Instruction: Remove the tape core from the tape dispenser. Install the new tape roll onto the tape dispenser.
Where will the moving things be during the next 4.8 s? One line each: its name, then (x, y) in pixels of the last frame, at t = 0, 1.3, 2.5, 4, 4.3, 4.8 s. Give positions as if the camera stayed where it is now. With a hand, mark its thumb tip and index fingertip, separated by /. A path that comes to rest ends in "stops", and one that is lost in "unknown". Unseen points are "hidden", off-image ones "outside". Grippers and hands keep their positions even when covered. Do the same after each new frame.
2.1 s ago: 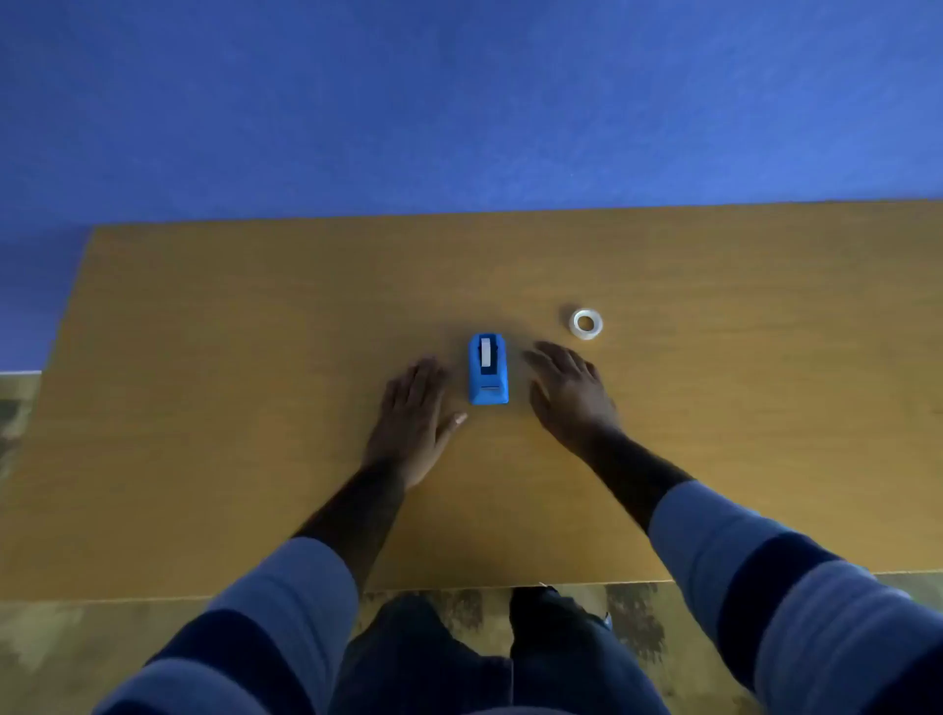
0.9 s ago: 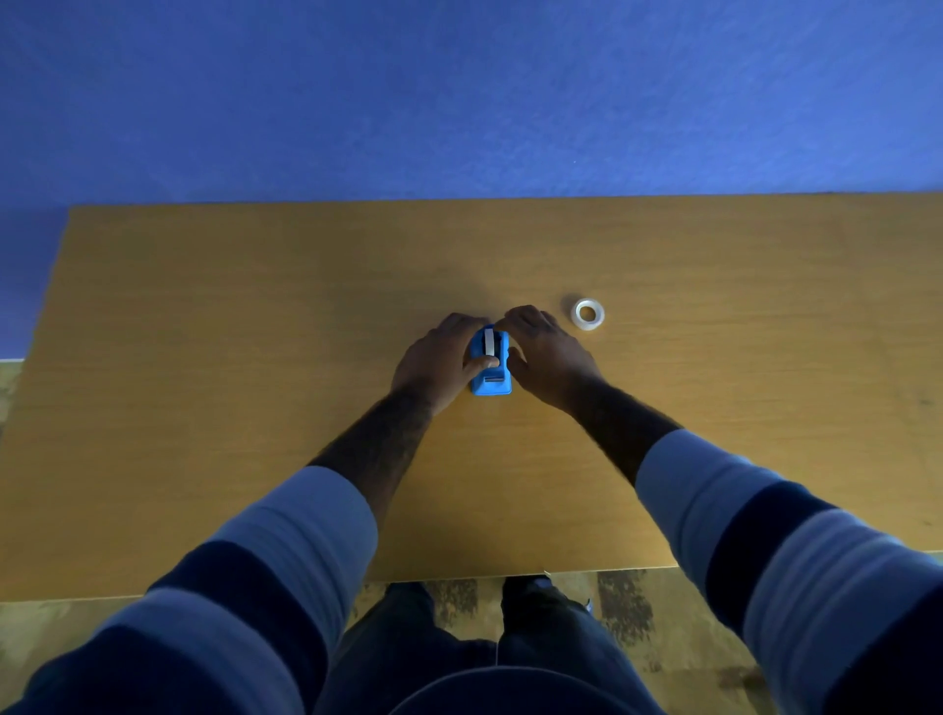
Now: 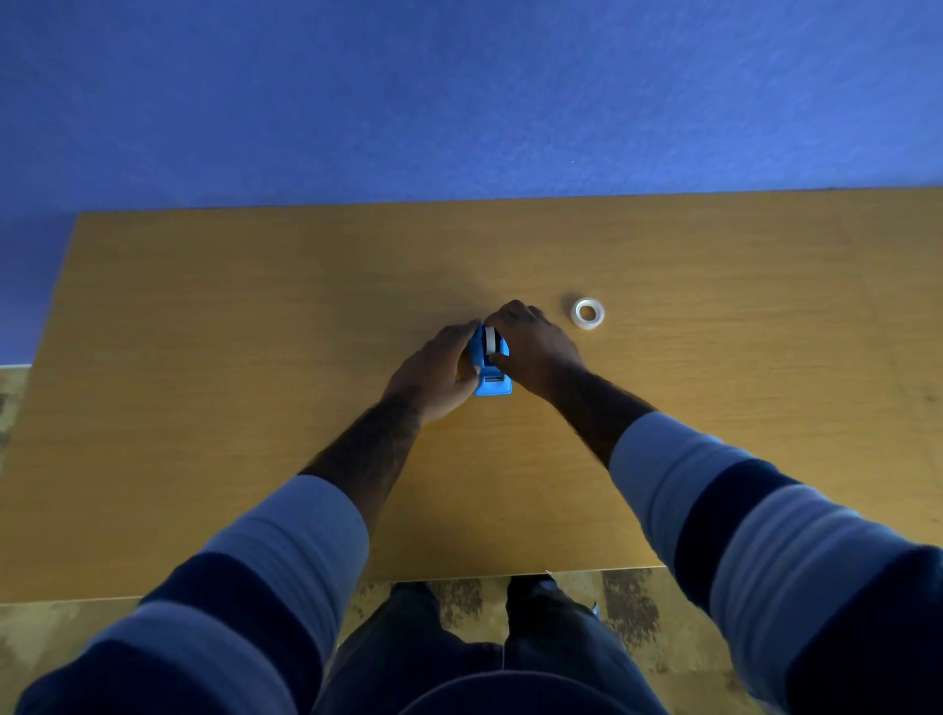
white tape roll: (491, 341) (470, 275) (478, 263) stops
black tape core: hidden (481, 278) (530, 279) (485, 282) (482, 289) (490, 293)
white tape roll: (588, 313) (588, 313) (588, 313) (588, 313) (579, 309) (528, 292)
left hand: (478, 372)/(476, 319) (468, 274)/(468, 269) (468, 254)/(468, 263) (479, 286)/(484, 276) (476, 292)/(482, 281) (485, 294)/(488, 287)
right hand: (494, 361)/(490, 323) (485, 287)/(480, 276) (530, 288)/(532, 277) (566, 294)/(575, 285) (570, 326)/(588, 302) (515, 307)/(523, 275)

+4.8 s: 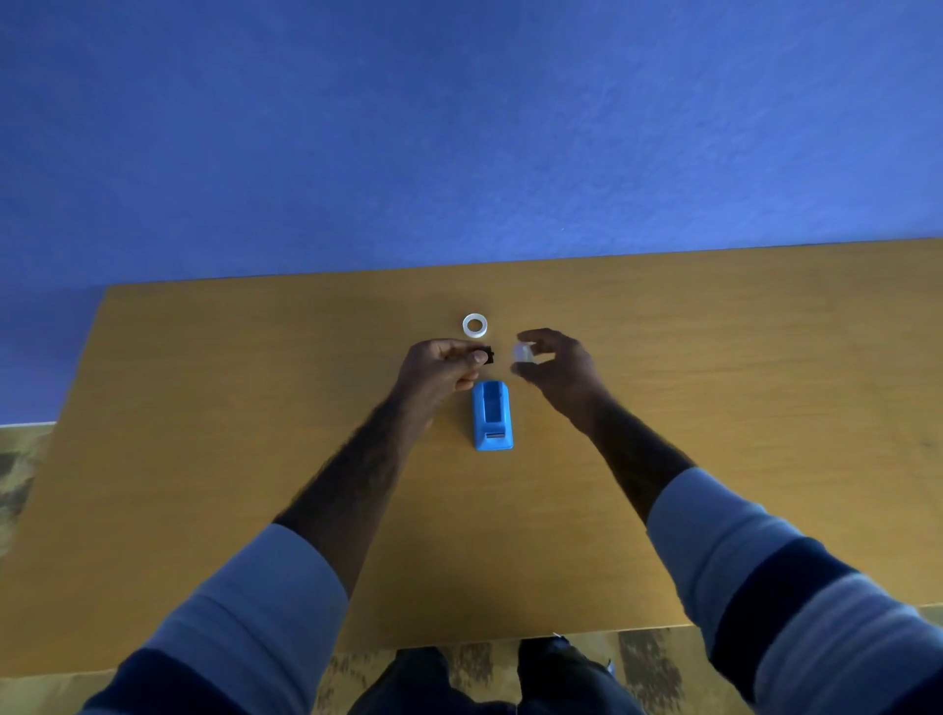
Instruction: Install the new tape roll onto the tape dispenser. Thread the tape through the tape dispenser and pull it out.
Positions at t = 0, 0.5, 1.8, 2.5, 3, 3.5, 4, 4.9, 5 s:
black tape core: (488, 355) (488, 347) (484, 375) (486, 393) hidden hidden hidden hidden hidden
white tape roll: (523, 354) (495, 345) (490, 375) (490, 393) stops
left hand: (483, 356)/(486, 350) (485, 347)/(481, 339) (489, 383)/(485, 375) (489, 402)/(482, 389) (482, 396)/(476, 385) (497, 412)/(486, 382) stops
right hand: (512, 367)/(519, 336) (493, 363)/(491, 330) (493, 399)/(485, 360) (495, 412)/(488, 385) (492, 409)/(489, 386) (497, 411)/(490, 382) (496, 391)/(491, 386) (499, 377)/(500, 381) (500, 377)/(501, 382)

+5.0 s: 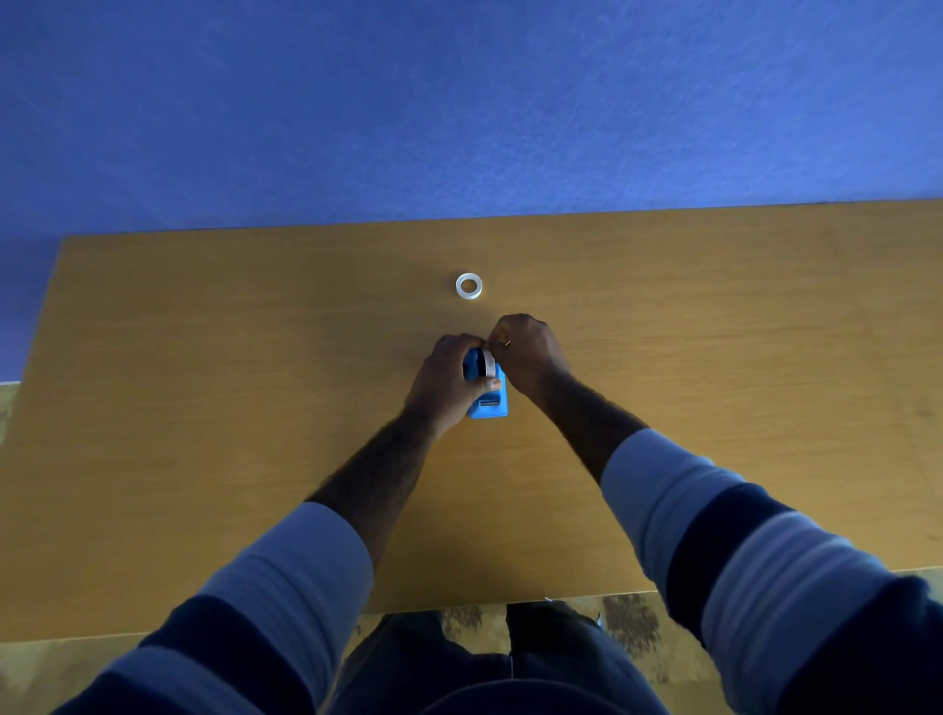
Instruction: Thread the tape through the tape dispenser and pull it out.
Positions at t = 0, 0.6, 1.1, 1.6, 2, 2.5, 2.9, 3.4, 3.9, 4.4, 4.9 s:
right hand: (496, 342)/(497, 347) (492, 342)/(496, 347) (493, 350)/(495, 352) (493, 349)/(497, 353) (492, 347)/(495, 348) (493, 354)/(493, 355) (494, 348)/(494, 349) (497, 359)/(500, 355) (496, 361)/(500, 353) (497, 365)/(499, 352) (499, 372)/(502, 355)

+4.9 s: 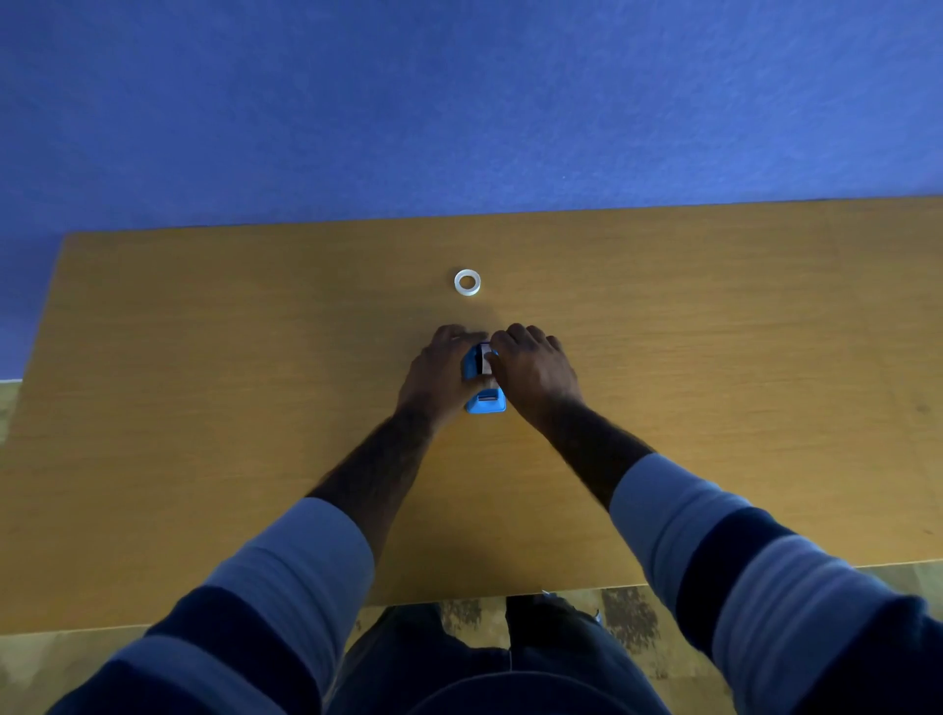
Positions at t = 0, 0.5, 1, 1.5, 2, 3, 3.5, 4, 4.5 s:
right hand: (497, 367)/(500, 351) (493, 354)/(504, 353) (493, 351)/(505, 356) (492, 353)/(498, 350) (492, 341)/(498, 346) (493, 352)/(497, 350) (495, 361)/(497, 354) (493, 358)/(496, 354) (491, 350)/(496, 350)

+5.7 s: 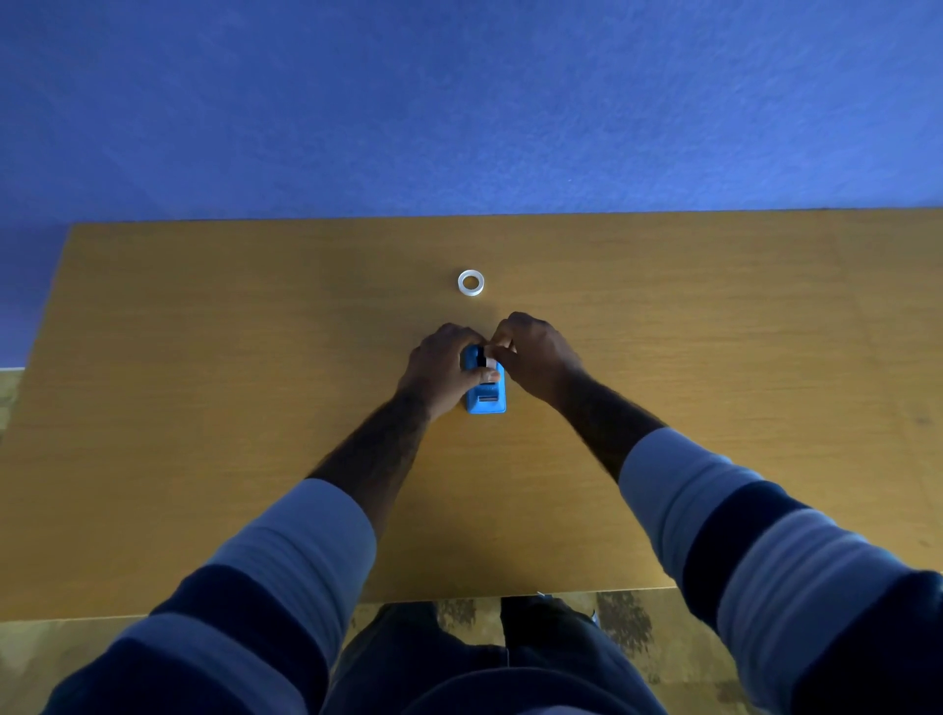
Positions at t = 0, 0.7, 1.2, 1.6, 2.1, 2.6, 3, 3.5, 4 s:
left hand: (493, 376)/(481, 351) (494, 379)/(482, 353) (491, 381)/(480, 352) (491, 382)/(482, 353) (483, 384)/(481, 346) (472, 355)/(483, 343) (480, 352)/(489, 343) stops
right hand: (493, 350)/(496, 349) (494, 351)/(493, 348) (495, 343)/(495, 346) (496, 349)/(496, 348) (491, 362)/(490, 351) (495, 372)/(492, 357) (514, 380)/(510, 379) (485, 362)/(480, 373) (486, 369)/(485, 375)

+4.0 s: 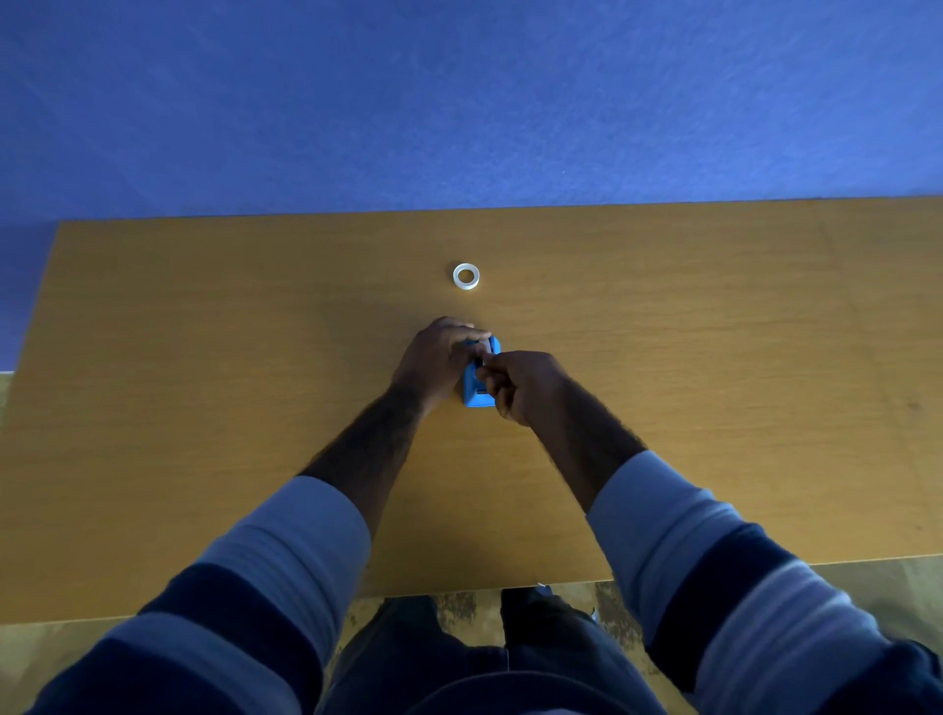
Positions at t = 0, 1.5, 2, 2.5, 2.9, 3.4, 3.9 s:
left hand: (477, 345)/(486, 338) (487, 403)/(476, 332) (486, 402)/(473, 331) (487, 402)/(473, 331) (484, 401)/(472, 331) stops
right hand: (483, 362)/(482, 367) (482, 392)/(479, 393) (485, 398)/(483, 397) (487, 402)/(485, 405) (484, 400)/(480, 405) (488, 399)/(482, 407) (491, 398)/(490, 413)

